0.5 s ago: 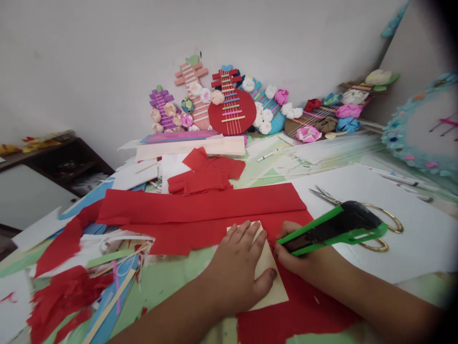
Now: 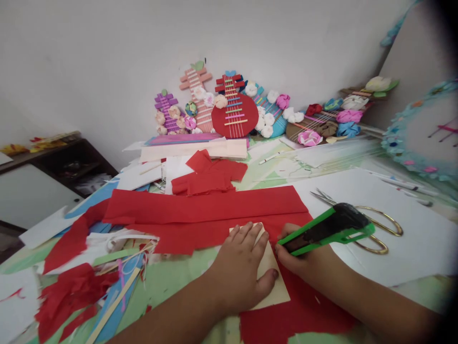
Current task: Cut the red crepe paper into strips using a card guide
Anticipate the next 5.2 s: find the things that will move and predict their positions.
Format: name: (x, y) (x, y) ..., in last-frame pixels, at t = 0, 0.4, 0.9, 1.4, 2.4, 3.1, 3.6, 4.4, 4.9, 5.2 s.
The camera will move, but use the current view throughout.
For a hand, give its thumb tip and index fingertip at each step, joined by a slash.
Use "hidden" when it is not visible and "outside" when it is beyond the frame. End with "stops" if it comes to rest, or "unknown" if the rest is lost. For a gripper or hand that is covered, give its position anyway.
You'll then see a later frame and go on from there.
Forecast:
green and black utility knife: (326, 230) (329, 231) (327, 225) (323, 224) (322, 226) (327, 222) (316, 221) (326, 223) (332, 223) (325, 224)

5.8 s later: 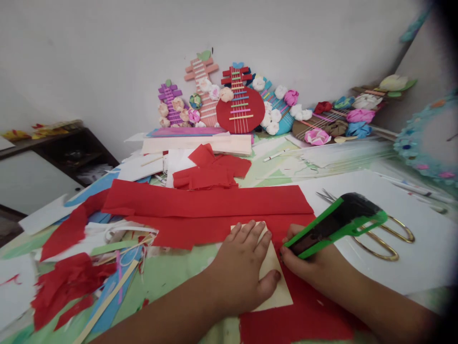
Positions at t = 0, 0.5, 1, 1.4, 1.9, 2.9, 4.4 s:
green and black utility knife: (334, 226) (321, 227) (326, 226) (326, 217) (324, 226) (373, 247) (374, 268)
right hand: (282, 249)/(295, 259) (282, 251)/(292, 261) (280, 246)/(292, 259) (283, 244)/(296, 255) (280, 248)/(291, 260) (305, 245)/(292, 243) (287, 259)/(299, 269)

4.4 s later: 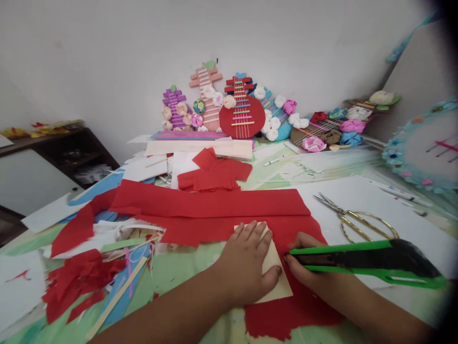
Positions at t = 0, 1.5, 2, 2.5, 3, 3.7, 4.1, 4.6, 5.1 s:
green and black utility knife: (364, 261) (360, 248) (342, 243) (348, 237) (356, 246) (353, 241) (355, 243) (358, 244) (353, 247)

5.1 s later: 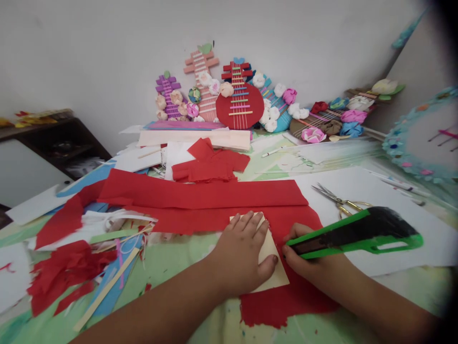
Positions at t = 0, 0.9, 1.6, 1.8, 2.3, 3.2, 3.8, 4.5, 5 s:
green and black utility knife: (354, 235) (348, 228) (352, 230) (348, 221) (342, 229) (345, 226) (351, 226) (344, 233) (350, 226)

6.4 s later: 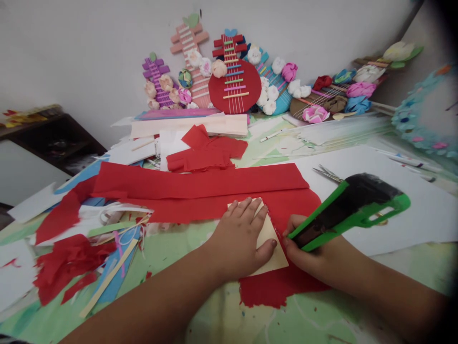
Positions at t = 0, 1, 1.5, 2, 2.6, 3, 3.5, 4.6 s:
green and black utility knife: (348, 212) (346, 208) (354, 207) (339, 214) (345, 209) (336, 215) (355, 209) (356, 212)

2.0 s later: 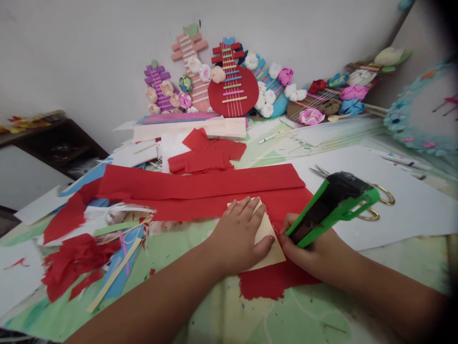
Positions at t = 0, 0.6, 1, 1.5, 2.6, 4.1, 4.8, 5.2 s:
green and black utility knife: (331, 209) (337, 204) (329, 210) (345, 204) (346, 207) (369, 245) (356, 286) (345, 297)
cream rectangular card guide: (258, 235) (258, 234) (259, 234) hidden (259, 234) hidden (238, 236) (240, 239)
right hand: (282, 238)/(288, 245) (284, 237)/(290, 244) (281, 239)/(286, 246) (284, 237)/(292, 247) (281, 236)/(285, 244) (293, 211)/(292, 200) (310, 261)/(300, 258) (330, 267)/(300, 262)

